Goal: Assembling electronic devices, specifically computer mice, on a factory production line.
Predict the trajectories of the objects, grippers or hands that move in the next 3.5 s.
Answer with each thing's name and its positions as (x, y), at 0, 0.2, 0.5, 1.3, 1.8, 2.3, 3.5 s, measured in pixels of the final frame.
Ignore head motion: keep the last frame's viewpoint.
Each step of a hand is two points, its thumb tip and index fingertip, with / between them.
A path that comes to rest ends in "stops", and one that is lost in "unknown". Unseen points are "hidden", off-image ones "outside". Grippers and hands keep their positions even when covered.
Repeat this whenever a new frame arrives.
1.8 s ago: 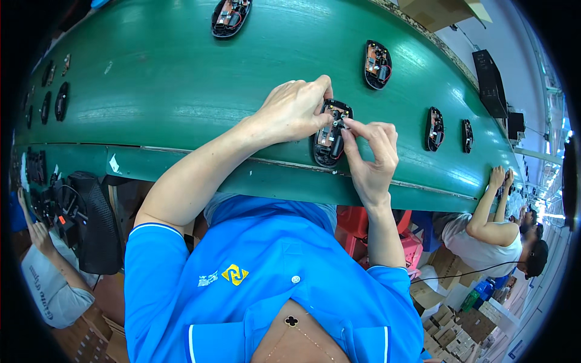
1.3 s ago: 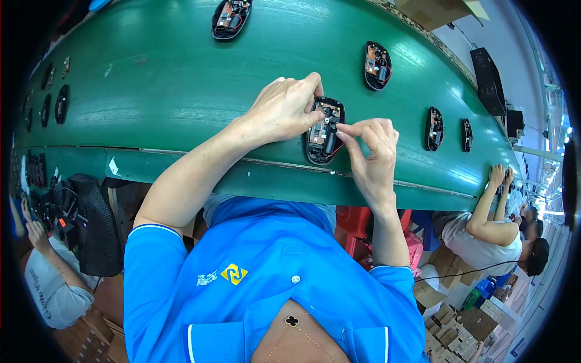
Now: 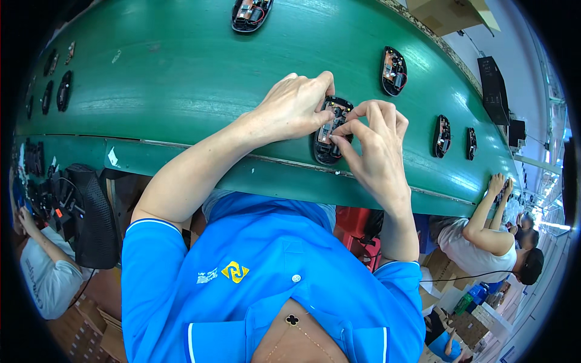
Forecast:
left hand: (326, 112)/(325, 97) (327, 114)/(326, 97) (328, 113)/(326, 96) (328, 114)/(326, 100) (334, 116)/(334, 100) (336, 116)/(335, 101) (301, 81)/(309, 70)
right hand: (340, 139)/(344, 133) (338, 138)/(343, 135) (337, 139)/(342, 137) (341, 139)/(348, 135) (341, 138)/(347, 136) (344, 141)/(350, 140) (325, 71)/(355, 52)

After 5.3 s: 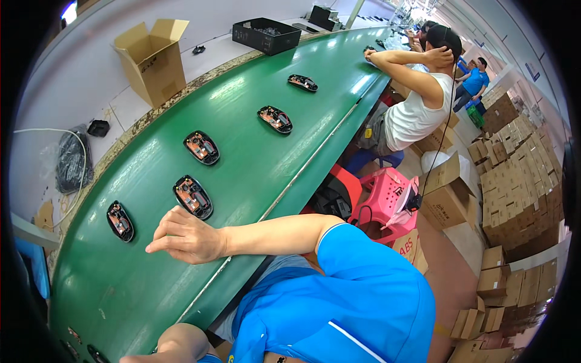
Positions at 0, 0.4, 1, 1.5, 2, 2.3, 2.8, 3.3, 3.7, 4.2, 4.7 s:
black mouse base shell: (97, 355) (97, 355) (97, 355) (97, 355) (97, 355) (97, 355) (96, 348) (99, 316) (145, 297) (163, 288) (157, 297)
right hand: (169, 247)/(151, 250) (171, 250)/(154, 255) (199, 276)/(184, 290) (223, 295)/(215, 308) (214, 297)/(206, 305) (213, 296)/(205, 304) (210, 296)/(204, 304) (207, 293)/(199, 302) (170, 247)/(159, 247) (177, 258)/(174, 254) (178, 257)/(176, 254)

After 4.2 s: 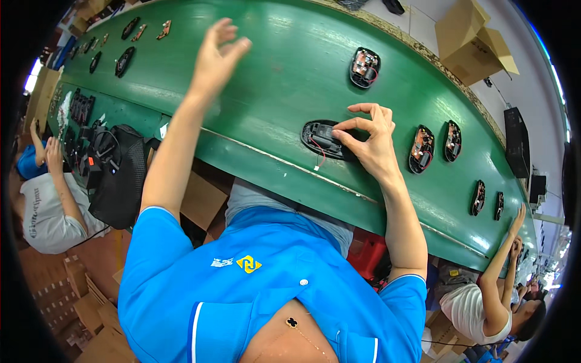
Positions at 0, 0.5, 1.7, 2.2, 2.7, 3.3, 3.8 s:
small orange circuit board: (164, 30) (164, 30) (386, 142) (378, 147) (346, 155) (341, 159) (341, 161)
left hand: (247, 42)/(230, 23) (154, 39)/(141, 46) (327, 144)/(346, 103) (315, 160)/(338, 113) (309, 158)/(343, 112) stops
right hand: (336, 136)/(338, 131) (339, 138)/(341, 134) (393, 129)/(391, 117) (375, 153)/(389, 135) (356, 161)/(365, 127) (355, 166)/(361, 130) (356, 166)/(359, 141)

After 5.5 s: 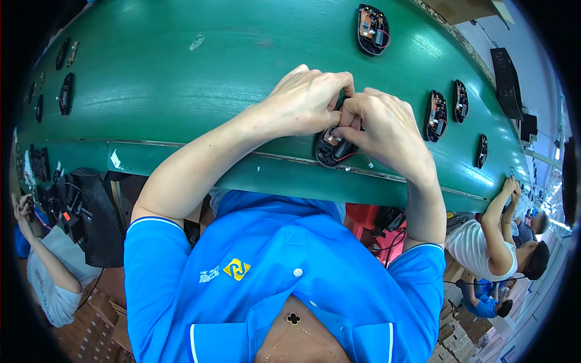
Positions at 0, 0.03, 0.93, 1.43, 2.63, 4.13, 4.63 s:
black mouse base shell: (337, 134) (337, 134) (342, 132) (346, 131) (321, 112) (326, 112) (327, 112)
small orange circuit board: (334, 132) (334, 133) (343, 125) (346, 125) (320, 103) stops
left hand: (337, 115)/(345, 101) (337, 116)/(345, 101) (343, 115)/(347, 99) (346, 116)/(349, 99) (314, 97)/(315, 79) (319, 97)/(319, 80) (320, 97)/(321, 81)
right hand: (349, 132)/(355, 129) (350, 131)/(356, 129) (348, 141)/(350, 136) (348, 144)/(347, 138) (343, 120)/(345, 107) (330, 121)/(327, 104) (335, 119)/(339, 116)

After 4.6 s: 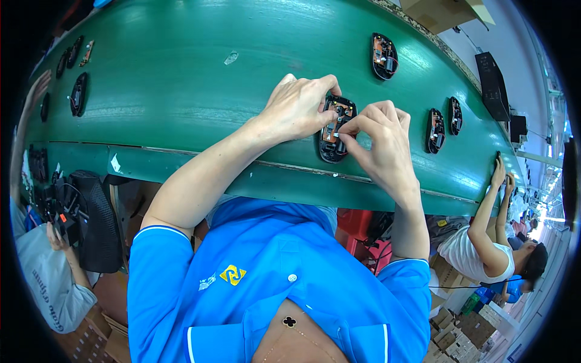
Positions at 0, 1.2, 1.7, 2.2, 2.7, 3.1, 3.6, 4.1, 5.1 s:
black mouse base shell: (337, 129) (334, 128) (334, 123) (383, 115) (385, 121) stops
small orange circuit board: (336, 121) (331, 124) (330, 116) (360, 115) (384, 115) stops
black mouse base shell: (79, 93) (79, 93) (79, 93) (79, 93) (79, 93) (80, 91) (117, 64) (253, 93) (257, 102)
small orange circuit board: (86, 54) (86, 54) (86, 54) (86, 54) (164, 22) (229, 60) (273, 86) (319, 86) (296, 81)
left hand: (331, 115)/(332, 99) (326, 114)/(331, 100) (315, 92)/(321, 80) (147, 23)/(137, 20) (176, 38)/(178, 22) (99, 71)/(73, 87) (122, 66)/(105, 62) (252, 107)/(250, 63) (258, 91)/(258, 78)
right hand: (346, 137)/(350, 134) (339, 133)/(344, 134) (314, 135)/(321, 104) (355, 119)/(362, 90) (282, 110)/(276, 86) (237, 80)/(247, 46) (277, 96)/(267, 81) (321, 107)/(332, 87) (305, 107)/(312, 75)

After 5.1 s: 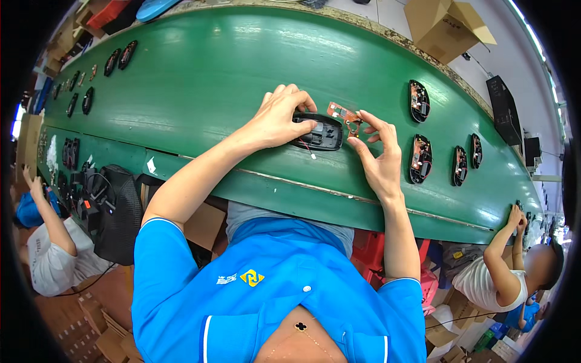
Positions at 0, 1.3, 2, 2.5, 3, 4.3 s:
black mouse base shell: (314, 132) (315, 149) (320, 155) (319, 158) stops
small orange circuit board: (346, 118) (319, 145) (321, 150) (318, 156) (326, 152) (320, 161)
left hand: (310, 124)/(310, 113) (314, 136)/(317, 128) (322, 144)/(326, 133) (322, 143)/(326, 136) (327, 146)/(330, 131) (326, 146)/(332, 135)
right hand: (351, 143)/(360, 114) (338, 150)/(343, 121) (335, 149)/(337, 142) (329, 154)/(333, 156) (330, 169)/(329, 163) (331, 159)/(331, 154)

